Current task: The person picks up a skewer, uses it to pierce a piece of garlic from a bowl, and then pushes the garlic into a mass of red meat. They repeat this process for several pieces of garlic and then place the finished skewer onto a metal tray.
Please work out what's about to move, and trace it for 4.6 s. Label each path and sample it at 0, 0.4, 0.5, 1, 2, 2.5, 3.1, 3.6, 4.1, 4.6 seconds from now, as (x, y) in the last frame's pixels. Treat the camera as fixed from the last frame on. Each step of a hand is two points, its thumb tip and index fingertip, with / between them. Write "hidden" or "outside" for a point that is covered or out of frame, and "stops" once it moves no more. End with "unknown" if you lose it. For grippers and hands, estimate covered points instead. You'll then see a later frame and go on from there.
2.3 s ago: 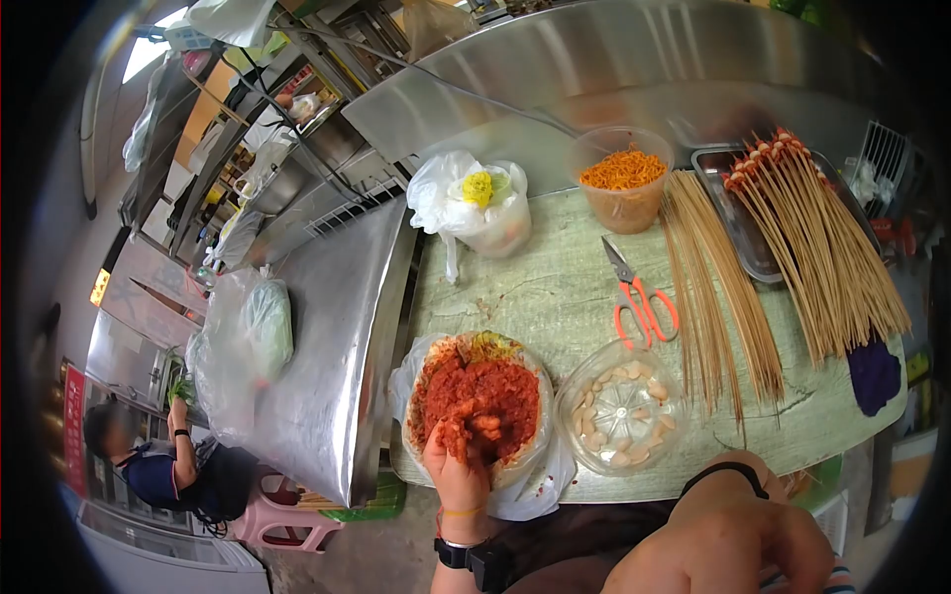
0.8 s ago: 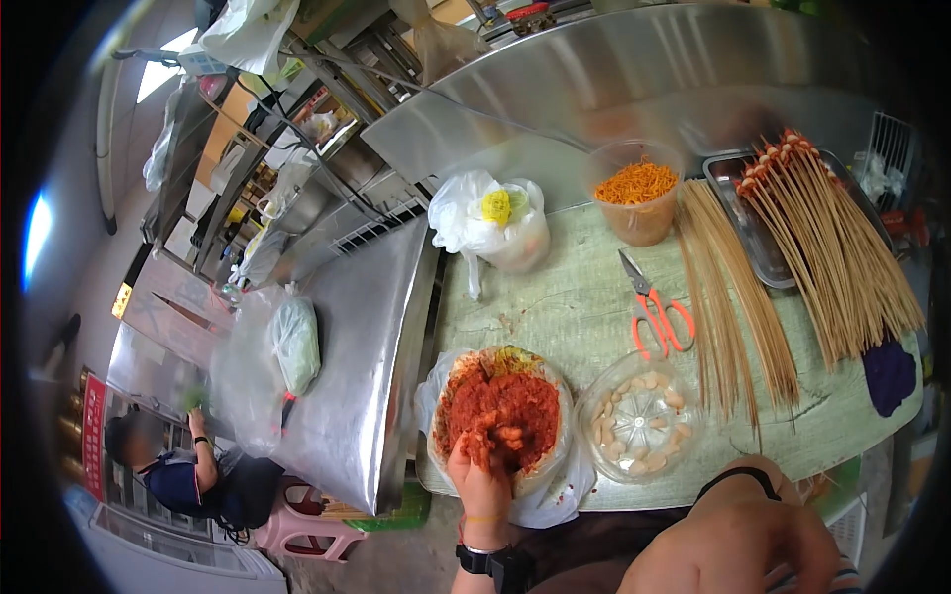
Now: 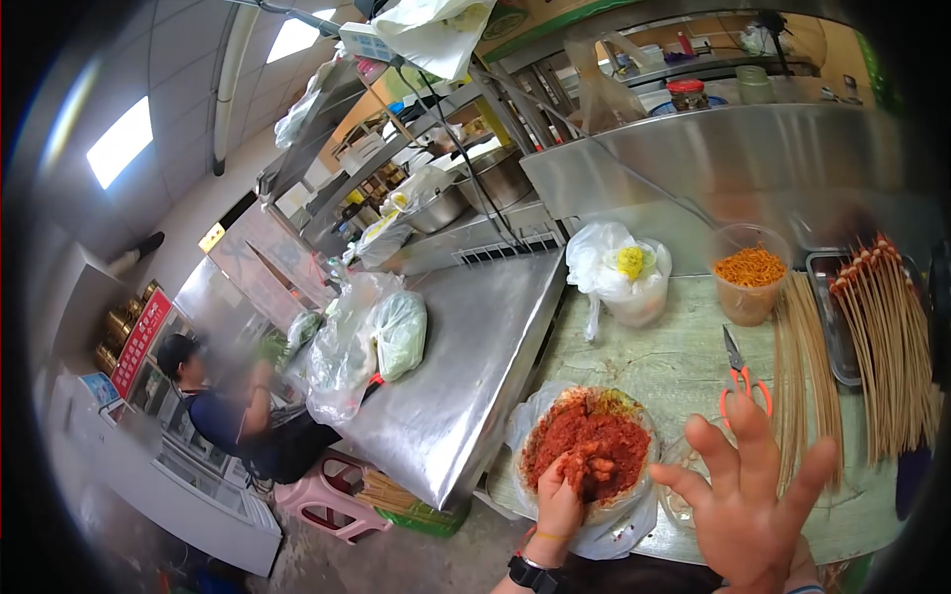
piece of red marinated meat: (574, 468) (573, 468) (574, 469) (573, 468) (572, 468) (572, 473) (570, 476) (576, 490) (582, 464) (588, 462)
right hand: (733, 589)/(800, 432) outside/(826, 415) outside/(817, 407) outside/(806, 392) outside (674, 567)/(665, 560) unknown

